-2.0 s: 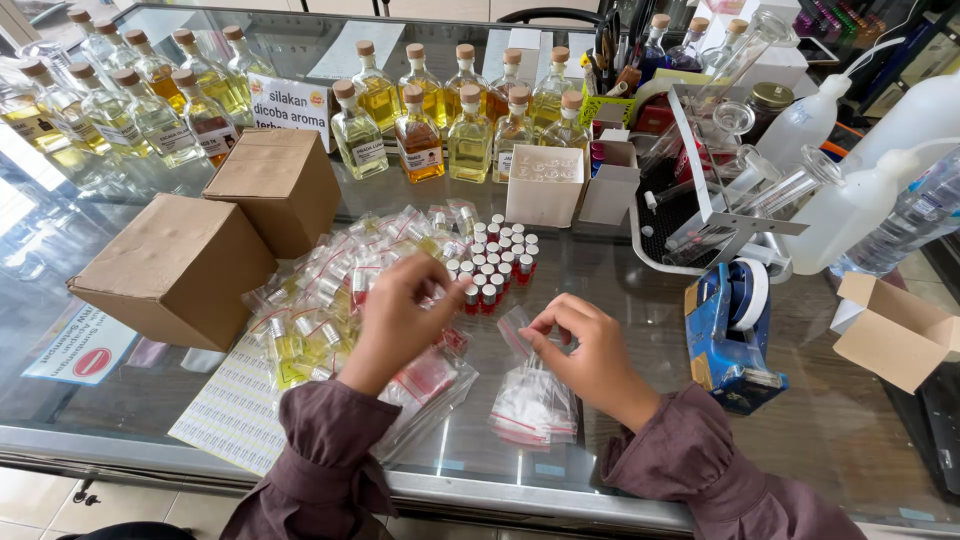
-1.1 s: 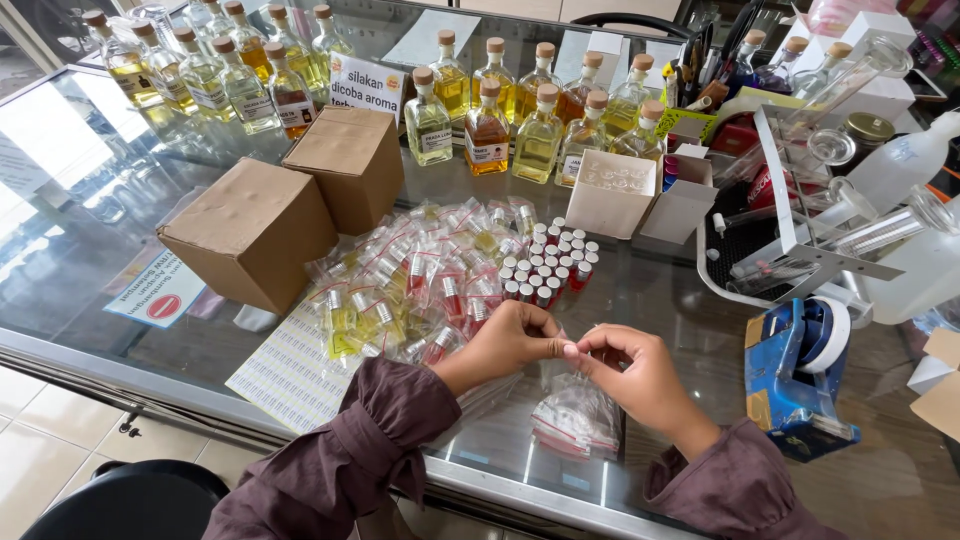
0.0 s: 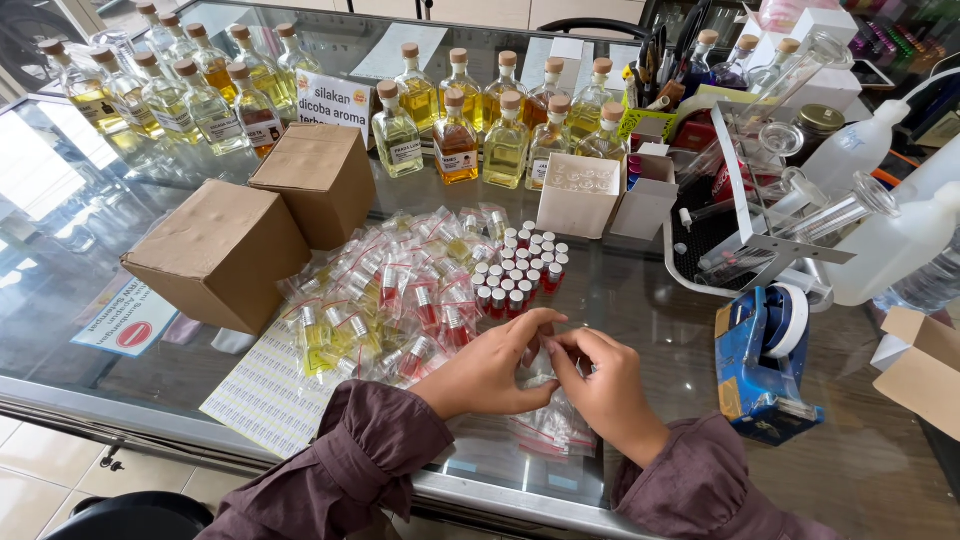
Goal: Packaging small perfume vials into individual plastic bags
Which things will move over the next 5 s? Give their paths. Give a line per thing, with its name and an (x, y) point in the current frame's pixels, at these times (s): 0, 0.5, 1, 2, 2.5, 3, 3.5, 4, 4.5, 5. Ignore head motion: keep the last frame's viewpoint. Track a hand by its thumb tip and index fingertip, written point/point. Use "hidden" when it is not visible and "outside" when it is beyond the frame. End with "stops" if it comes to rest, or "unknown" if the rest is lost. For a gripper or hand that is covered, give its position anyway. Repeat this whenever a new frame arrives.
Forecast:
small clear zip bag: (537, 360) (540, 355) (524, 336) (527, 335) (516, 325) (474, 317) (432, 310) (391, 302) stops
red perfume vial with silver cap: hidden hidden (554, 277) (540, 326) (516, 327) (474, 319) (433, 312) (392, 304) stops
small clear zip bag: hidden hidden hidden hidden hidden hidden (543, 381) (558, 334) (546, 350) (562, 355)
left hand: (549, 387)/(560, 318) (548, 370)/(545, 340) (542, 350)/(530, 325) (547, 355)/(528, 330) (540, 333)/(521, 318) (439, 246)/(399, 260) (427, 252)/(367, 234) (544, 342)/(541, 339) (551, 346)/(546, 349) (557, 354)/(541, 354)
right hand: (554, 344)/(548, 348) (559, 348)/(541, 352) (573, 302)/(571, 286) (542, 330)/(558, 316) (559, 334)/(552, 317) (537, 403)/(552, 397) (544, 373)/(555, 374) (563, 330)/(574, 335) (547, 358)/(557, 366) (574, 336)/(584, 352)

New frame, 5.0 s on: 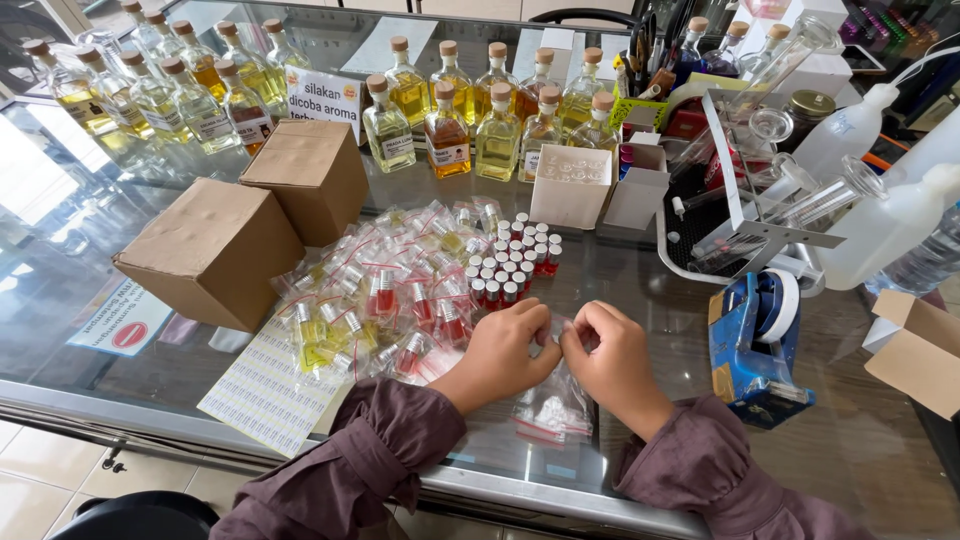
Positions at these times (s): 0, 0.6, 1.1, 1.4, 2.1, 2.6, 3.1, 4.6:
small clear zip bag: (557, 345) (558, 329) (557, 334) (554, 341) (545, 318) (538, 322) (498, 294) (338, 338)
red perfume vial with silver cap: hidden hidden hidden (554, 260) (570, 266) (551, 317) (498, 294) (341, 339)
left hand: (551, 344)/(535, 344) (558, 345)/(565, 285) (564, 355)/(556, 323) (567, 360)/(549, 332) (570, 342)/(543, 324) (568, 336)/(543, 322) (535, 291)/(504, 298) (563, 343)/(541, 340)
right hand: (568, 326)/(578, 341) (569, 320)/(581, 318) (572, 330)/(554, 334) (582, 318)/(573, 313) (567, 265)/(575, 255) (553, 324)/(559, 313) (591, 319)/(568, 301) (561, 315)/(572, 323)

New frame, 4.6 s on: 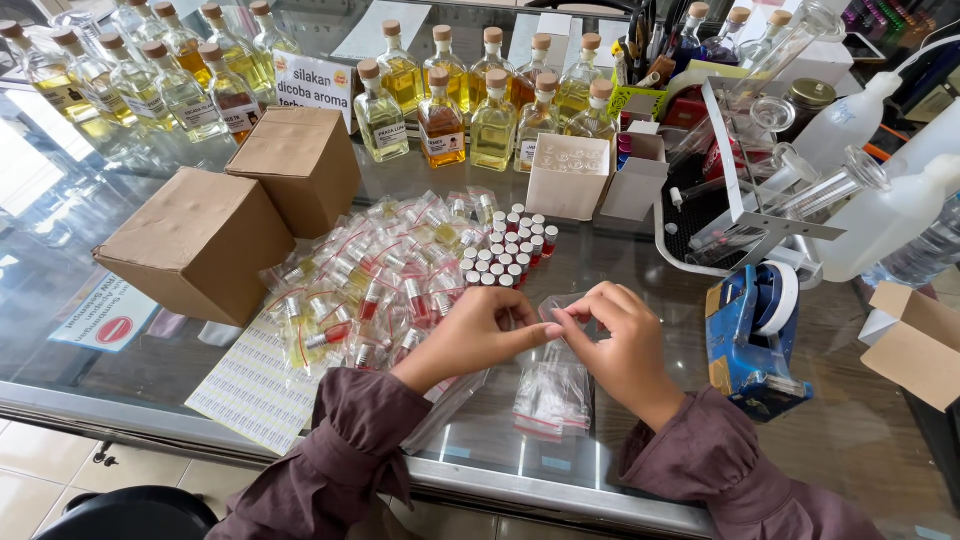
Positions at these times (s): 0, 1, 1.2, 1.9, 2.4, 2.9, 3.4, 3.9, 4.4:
small clear zip bag: (554, 315) (565, 316) (571, 315) (560, 324) (569, 332) (554, 325) (539, 308) (542, 307) (539, 316)
red perfume vial with silver cap: (549, 240) (549, 240) (549, 240) (549, 240) (549, 240) (549, 240) (551, 242) (557, 296) (536, 315)
left hand: (557, 339)/(534, 336) (567, 295)/(563, 302) (572, 303)/(571, 302) (560, 332)/(545, 335) (569, 356)/(581, 290) (560, 345)/(544, 325) (558, 329)/(534, 317) (558, 326)/(532, 316) (553, 332)/(545, 315)
right hand: (555, 310)/(566, 319) (577, 300)/(575, 304) (583, 296)/(583, 301) (568, 322)/(562, 316) (568, 312)/(573, 316) (558, 326)/(549, 315) (553, 246)/(554, 229) (567, 292)/(577, 278) (539, 328)/(541, 315)

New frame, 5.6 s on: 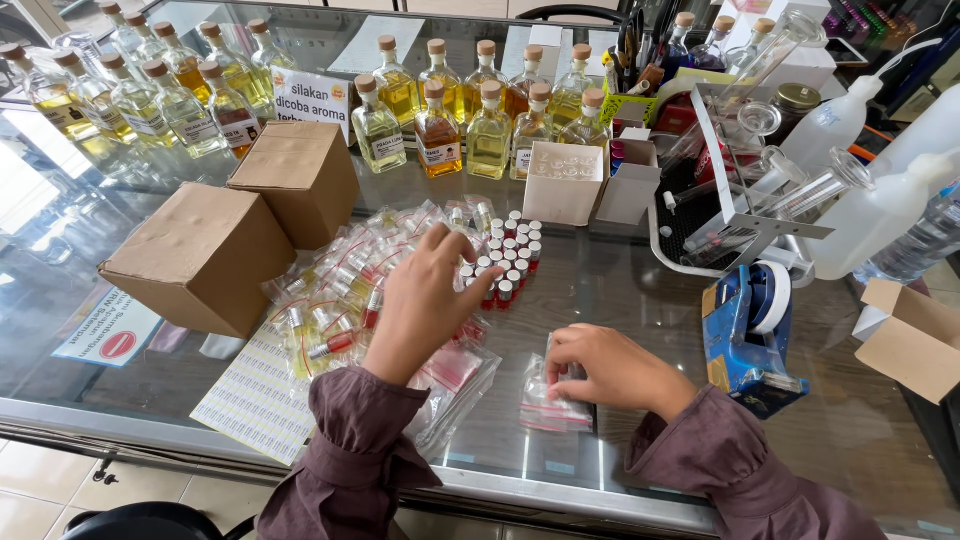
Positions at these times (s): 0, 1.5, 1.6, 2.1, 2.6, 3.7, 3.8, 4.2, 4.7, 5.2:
small clear zip bag: (552, 375) (558, 323) (558, 323) (550, 339) (557, 335) (536, 316) (533, 312) (533, 320) (539, 319) (465, 278)
red perfume vial with silver cap: hidden hidden hidden hidden hidden (553, 275) (579, 281) (548, 316) (541, 315) (465, 278)
left hand: (499, 275)/(469, 267) (567, 331)/(556, 337) (565, 335)/(559, 337) (548, 349)/(531, 352) (564, 358)/(560, 313) (559, 331)/(541, 305) (555, 325)/(536, 300) (554, 329)/(540, 305) (551, 323)/(549, 304) (477, 293)/(475, 266)
right hand: (548, 396)/(561, 383) (561, 326)/(568, 338) (566, 326)/(571, 340) (557, 330)/(552, 327) (563, 324)/(566, 316) (564, 286)/(577, 272) (590, 293)/(613, 279) (557, 320)/(564, 315) (557, 333)/(553, 314) (617, 318)/(600, 294)

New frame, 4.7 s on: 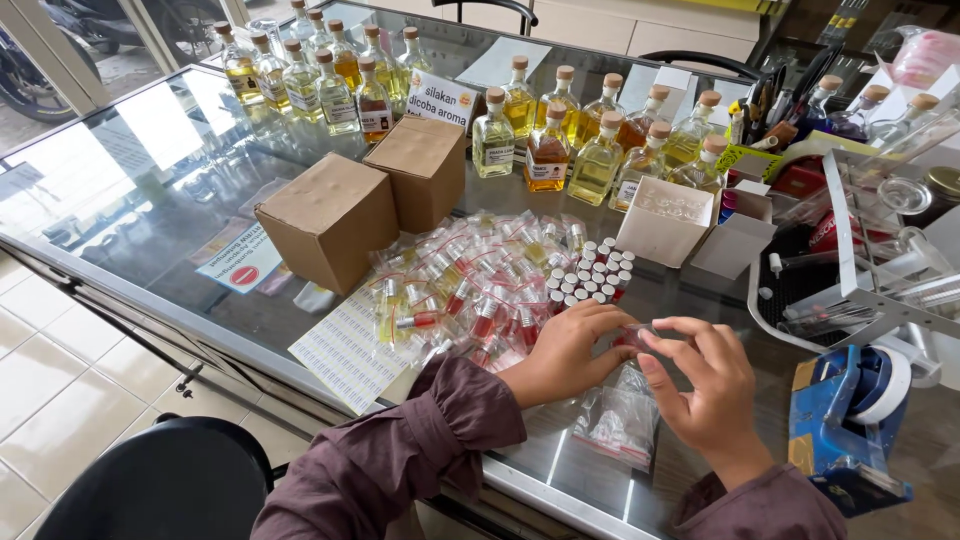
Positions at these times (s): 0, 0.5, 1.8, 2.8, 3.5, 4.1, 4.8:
small clear zip bag: (627, 339) (566, 283) hidden hidden hidden hidden hidden
red perfume vial with silver cap: (630, 336) (566, 283) hidden hidden hidden hidden hidden
small clear zip bag: hidden hidden (616, 397) (657, 325) (638, 349) (639, 340) (639, 366)
left hand: (638, 346)/(638, 328) (574, 299)/(578, 274) (522, 342)/(519, 276) (650, 329)/(644, 330) (651, 345)/(634, 353) (628, 357)/(620, 357) (646, 384)/(638, 359)
right hand: (645, 356)/(644, 337) (715, 354)/(700, 328) (620, 414)/(635, 409) (678, 329)/(682, 348) (640, 358)/(645, 356) (661, 349)/(665, 360) (651, 354)/(651, 351)

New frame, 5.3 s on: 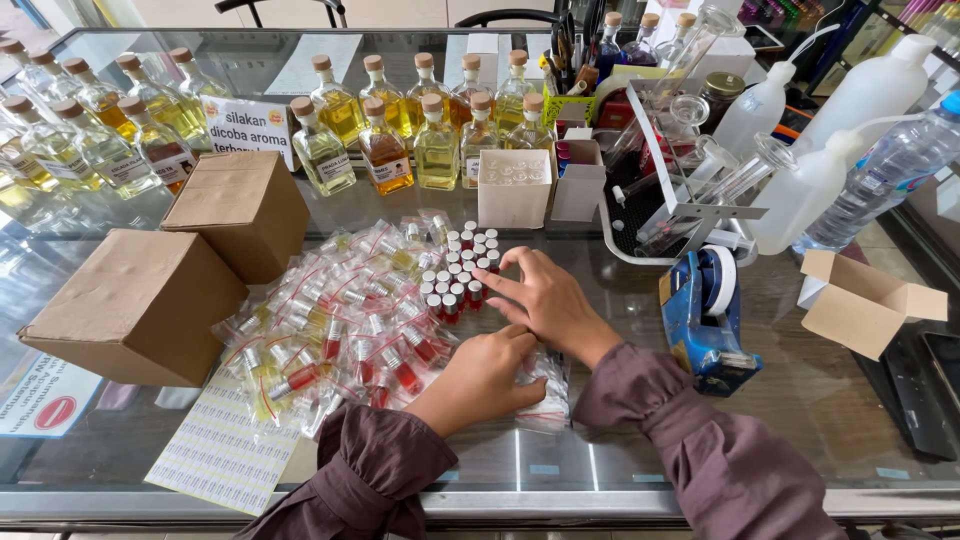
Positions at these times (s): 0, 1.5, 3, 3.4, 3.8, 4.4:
small clear zip bag: (530, 364) (519, 325) hidden hidden hidden hidden
red perfume vial with silver cap: (475, 293) (521, 320) hidden hidden hidden hidden
small clear zip bag: hidden hidden (522, 364) (521, 336) (522, 337) (524, 353)
left hand: (541, 385)/(516, 368) (528, 338)/(528, 308) (413, 270)/(408, 249) (519, 339)/(518, 338) (524, 339)/(515, 342) (516, 346)/(502, 358)
right hand: (491, 290)/(481, 270) (532, 330)/(536, 331) (526, 377)/(537, 369) (527, 334)/(531, 341) (510, 357)/(528, 347) (533, 339)/(548, 358)

